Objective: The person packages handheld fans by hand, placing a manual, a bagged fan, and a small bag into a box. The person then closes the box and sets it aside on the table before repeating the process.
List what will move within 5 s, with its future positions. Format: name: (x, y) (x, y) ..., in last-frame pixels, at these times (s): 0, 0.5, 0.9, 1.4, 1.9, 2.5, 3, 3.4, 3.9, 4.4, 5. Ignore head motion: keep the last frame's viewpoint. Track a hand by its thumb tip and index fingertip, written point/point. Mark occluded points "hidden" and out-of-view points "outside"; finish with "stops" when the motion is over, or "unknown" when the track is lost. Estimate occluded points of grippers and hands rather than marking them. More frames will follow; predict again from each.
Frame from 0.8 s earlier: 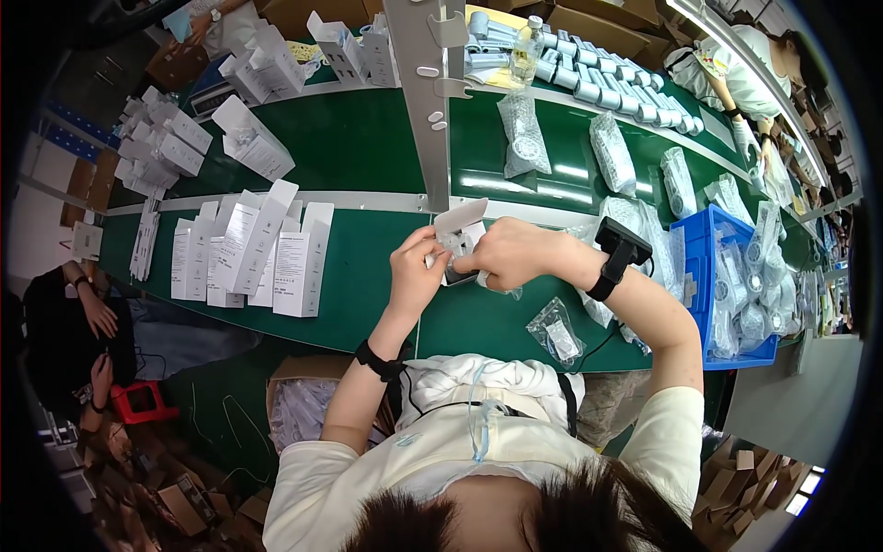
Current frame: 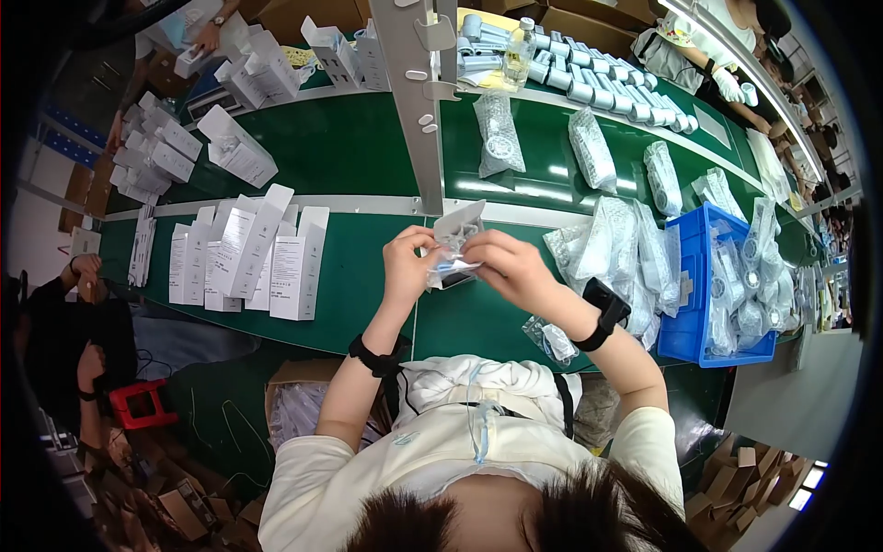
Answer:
white carton box: (458, 248) (452, 242) (454, 244) (311, 145) (300, 139) stops
white carton box: (252, 241) (252, 241) (252, 241) (252, 241) (252, 241) (403, 272) (513, 252) (519, 248) (522, 267) (532, 276) (515, 251)
bubble-wrapped handheld fan: (497, 134) (497, 134) (497, 134) (497, 134) (441, 119) (535, 204) (613, 262) (650, 254) (680, 239) (659, 251) (562, 255)
small clear accessory bag: (455, 254) (457, 244) (457, 248) (309, 145) (317, 132) hidden hidden hidden hidden hidden hidden
small clear accessory bag: (552, 339) (552, 339) (552, 339) (552, 339) (552, 339) (552, 339) (552, 339) (552, 339) (552, 339) (552, 339) (573, 320)
left hand: (443, 252)/(436, 250) (442, 252)/(436, 248) (439, 249)/(431, 247) (291, 149)/(286, 155) (258, 216)/(231, 195) (406, 320)/(362, 249) (530, 297)/(508, 260) (537, 283)/(505, 263) (551, 288)/(521, 266) (552, 293)/(524, 273) (506, 272)/(500, 262)
right hand: (482, 272)/(477, 256) (457, 293)/(452, 270) (459, 308)/(468, 280) (518, 181)/(523, 156) (457, 134)/(472, 120) (597, 201)/(570, 184) (624, 238)/(634, 221) (626, 224)/(656, 226) (563, 235)/(592, 221) (556, 249)/(573, 233) (571, 328)/(575, 305)

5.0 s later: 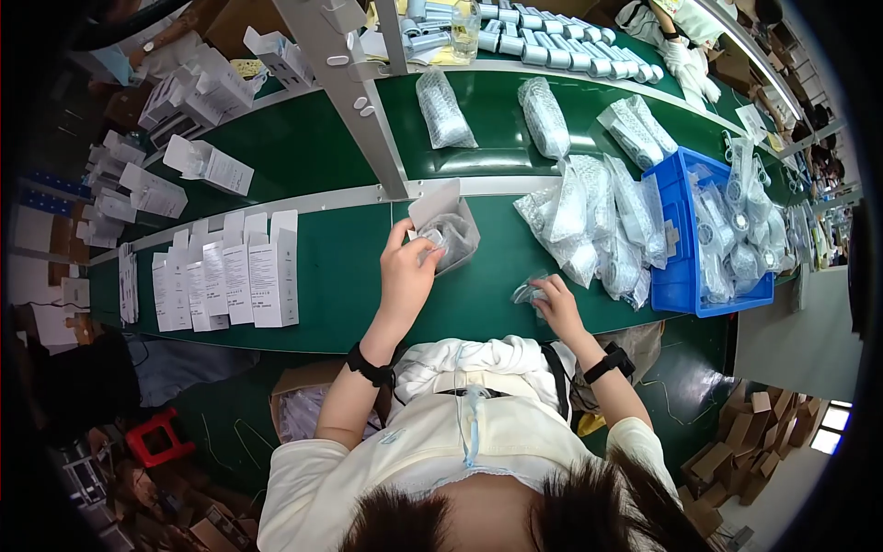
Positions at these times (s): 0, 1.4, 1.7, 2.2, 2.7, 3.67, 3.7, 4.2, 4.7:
white carton box: (444, 230) (261, 147) stops
white carton box: (273, 277) (273, 277) (279, 269) (461, 246) (527, 205) (496, 227) (498, 226) (474, 219) (349, 116)
bubble-wrapped handheld fan: (444, 110) (455, 155) (469, 152) (532, 208) (516, 215) (472, 240) (474, 240) hidden hidden
small clear accessory bag: (531, 294) (257, 148) (257, 148) hidden hidden hidden hidden hidden hidden
small clear accessory bag: hidden hidden hidden hidden hidden (535, 258) (512, 270) (455, 236) (340, 120)
left hand: (441, 253)/(432, 243) (261, 207)/(239, 193) (295, 271)/(288, 254) (461, 271)/(432, 226) (493, 257)/(453, 232) (456, 248)/(446, 246) (456, 244)/(447, 243) (420, 231)/(412, 233) (323, 128)/(307, 129)
right hand: (537, 300)/(536, 275) (429, 124)/(431, 107) (481, 154)/(470, 123) (540, 204)/(558, 157) (508, 240)/(526, 205) (588, 257)/(601, 240) (559, 266)/(565, 253) (498, 251)/(490, 227) (471, 126)/(481, 102)

